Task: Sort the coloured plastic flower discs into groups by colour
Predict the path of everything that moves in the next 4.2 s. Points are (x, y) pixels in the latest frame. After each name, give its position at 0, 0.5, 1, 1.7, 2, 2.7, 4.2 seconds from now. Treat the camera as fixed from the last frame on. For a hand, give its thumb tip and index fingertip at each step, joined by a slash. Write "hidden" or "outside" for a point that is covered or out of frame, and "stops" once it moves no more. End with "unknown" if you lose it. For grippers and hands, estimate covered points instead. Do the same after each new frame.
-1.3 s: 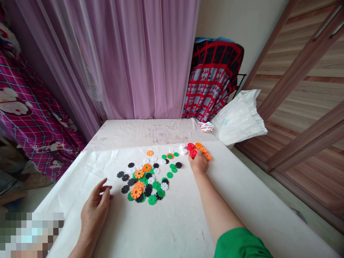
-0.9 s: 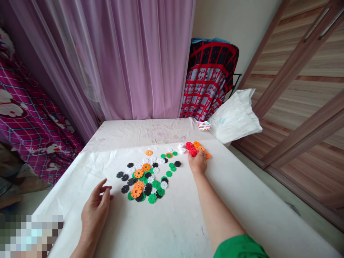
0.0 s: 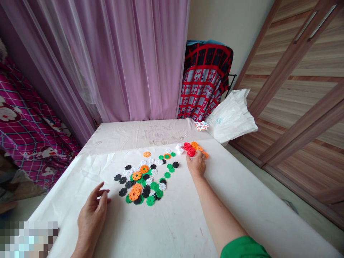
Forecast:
right hand: (189, 155)/(195, 152) (189, 151)/(195, 150) (191, 156)/(196, 151) (195, 155)/(188, 150) (193, 154)/(188, 150) (193, 154)/(188, 152) (194, 158)/(193, 156)

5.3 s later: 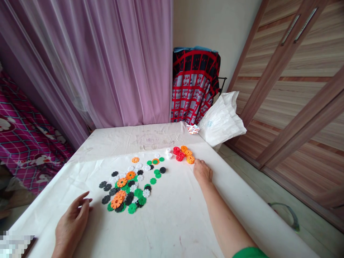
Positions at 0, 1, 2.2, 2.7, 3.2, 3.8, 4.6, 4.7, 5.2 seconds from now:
pile of mixed flower discs: (127, 191) (128, 192) (136, 183) stops
black flower disc: hidden hidden hidden (152, 169) (152, 169) (167, 166) stops
left hand: (87, 200)/(88, 195) (116, 193)/(110, 181) (143, 194)/(133, 177) (99, 195)/(99, 186) (104, 187)/(104, 178) (105, 187)/(106, 178) stops
right hand: (197, 163)/(194, 164) (175, 177)/(172, 173) (165, 176)/(163, 165) (165, 172)/(164, 166) (155, 176)/(153, 176) (165, 168)/(166, 166) (168, 168)/(167, 167) (167, 170)/(165, 169) (153, 180)/(150, 180)

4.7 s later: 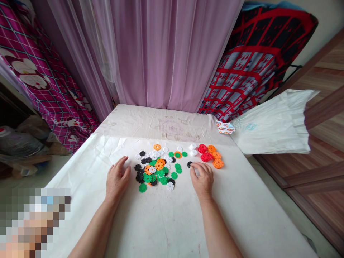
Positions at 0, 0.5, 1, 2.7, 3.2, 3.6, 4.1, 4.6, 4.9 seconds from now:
black flower disc: hidden hidden hidden (172, 181) (172, 181) (173, 186) (191, 164) stops
right hand: (192, 167)/(189, 166) (175, 173)/(171, 173) (153, 171)/(150, 169) (183, 173)/(180, 173) (173, 191)/(169, 188) (172, 185)/(172, 184) (196, 165)/(196, 165) (194, 161)/(193, 161) (190, 165)/(193, 159)

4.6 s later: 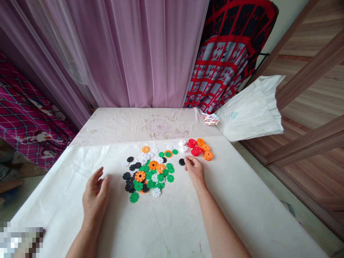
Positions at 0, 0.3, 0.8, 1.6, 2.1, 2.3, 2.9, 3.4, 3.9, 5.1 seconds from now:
black flower disc: (164, 160) (164, 160) (164, 160) (175, 156) (182, 162) stops
orange flower disc: (168, 154) (168, 154) (168, 154) (168, 154) (168, 154) (168, 154) (168, 154) (168, 154) (168, 154) (163, 159)
right hand: (184, 159)/(184, 159) (182, 164)/(184, 157) (182, 163)/(180, 159) (176, 159)/(176, 156) (185, 163)/(184, 161) (184, 163)/(183, 162) (180, 154)/(177, 153) (177, 154)/(174, 153) (180, 155)/(178, 150) (168, 158)/(165, 157)

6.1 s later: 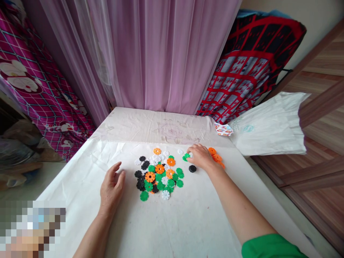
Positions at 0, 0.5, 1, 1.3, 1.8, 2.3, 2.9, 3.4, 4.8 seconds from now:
green flower disc: (171, 158) (171, 158) (171, 158) (171, 157) (176, 159) (187, 155) (186, 158) (186, 158) hidden
green flower disc: (179, 171) (179, 171) (179, 171) (179, 171) (179, 171) (179, 171) (179, 171) (179, 170) (186, 156)
right hand: (189, 158)/(188, 154) (189, 160)/(186, 156) (187, 159)/(184, 156) (176, 160)/(170, 158) (179, 161)/(174, 156) (189, 158)/(186, 155) (186, 162)/(182, 162) (182, 173)/(177, 168) (187, 160)/(183, 156)

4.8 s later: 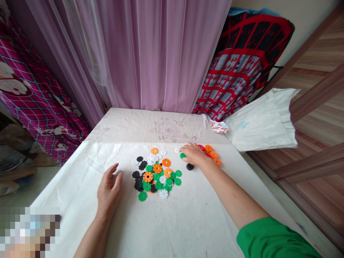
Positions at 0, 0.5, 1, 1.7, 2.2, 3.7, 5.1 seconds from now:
green flower disc: (178, 173) (178, 173) (184, 154) stops
right hand: (184, 158)/(180, 155) (181, 177)/(178, 174) (188, 157)/(184, 154) (183, 165)/(179, 164) (176, 179)/(174, 174) (180, 189)/(177, 185) (172, 185)/(170, 179)

